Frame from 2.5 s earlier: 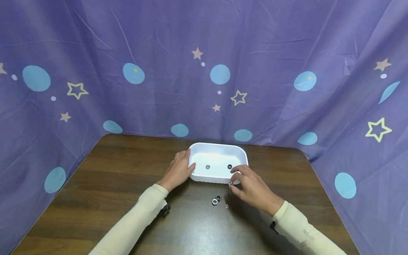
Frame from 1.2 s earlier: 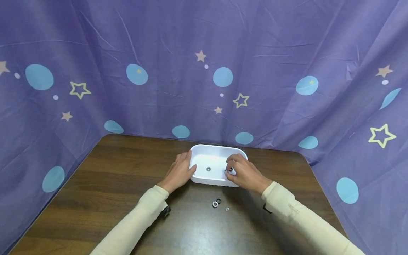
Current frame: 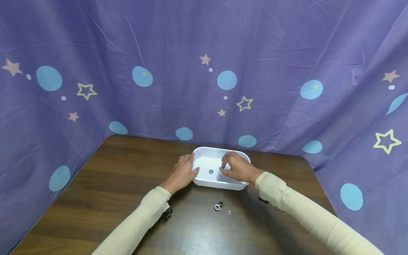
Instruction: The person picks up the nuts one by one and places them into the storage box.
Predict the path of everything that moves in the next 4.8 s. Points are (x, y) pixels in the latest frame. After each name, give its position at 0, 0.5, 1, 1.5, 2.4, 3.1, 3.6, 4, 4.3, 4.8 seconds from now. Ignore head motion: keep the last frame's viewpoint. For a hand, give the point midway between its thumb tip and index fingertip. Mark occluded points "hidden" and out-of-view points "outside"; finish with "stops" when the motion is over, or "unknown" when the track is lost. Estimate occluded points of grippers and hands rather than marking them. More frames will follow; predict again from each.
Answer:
medium silver nut: (221, 169) (219, 168) (215, 166) (210, 165) (208, 167) stops
right hand: (218, 169) (216, 170) (212, 168) (206, 166) (206, 170) (206, 171) (207, 169) (207, 168) (209, 168) (212, 168)

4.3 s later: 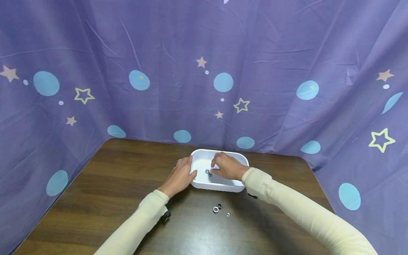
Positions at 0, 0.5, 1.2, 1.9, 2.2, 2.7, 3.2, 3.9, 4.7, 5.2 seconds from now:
left hand: (189, 163) (189, 162) (189, 163) (189, 163) (189, 163) (189, 162) (189, 162) (186, 163) (195, 166) (201, 173)
right hand: (207, 170) (210, 170) (219, 168) (228, 171) (231, 174) (235, 178) (238, 175) unknown

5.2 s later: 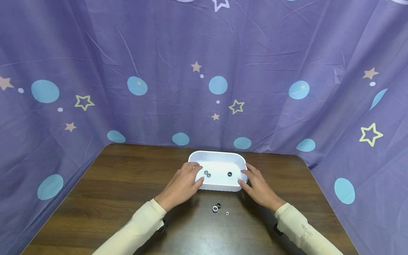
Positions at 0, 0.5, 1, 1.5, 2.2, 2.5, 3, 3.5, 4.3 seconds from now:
left hand: (198, 173) (203, 179) (208, 187) (212, 195) (213, 200) (213, 201) (212, 204) (212, 208) (211, 209)

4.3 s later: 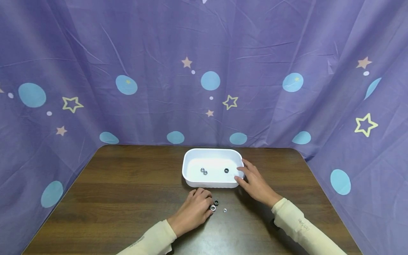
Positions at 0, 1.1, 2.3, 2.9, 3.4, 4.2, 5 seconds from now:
large silver nut: (213, 208) (208, 206) (207, 195) (206, 185) (207, 178) (209, 170) (212, 168)
left hand: (208, 208) (203, 208) (202, 197) (202, 183) (203, 177) (204, 169) (206, 169)

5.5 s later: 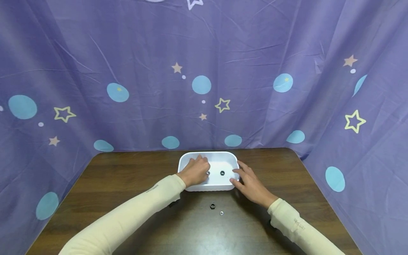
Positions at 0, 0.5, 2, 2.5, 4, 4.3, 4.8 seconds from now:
left hand: (200, 174) (201, 176) (207, 171) (202, 166) (184, 168) (182, 170) (180, 169)

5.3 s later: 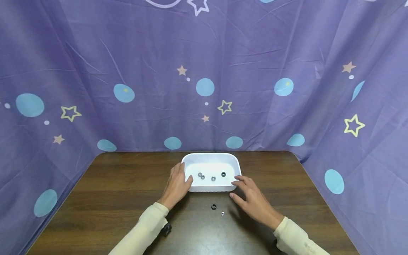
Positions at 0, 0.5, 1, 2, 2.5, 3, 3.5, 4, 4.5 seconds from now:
small silver nut: (222, 213) (222, 213) (222, 213) (222, 213) (223, 214) (223, 214) (221, 212) (219, 205) (219, 197)
right hand: (226, 189) (225, 196) (222, 204) (217, 213) (217, 215) (217, 215) (217, 213) (216, 207) (215, 197)

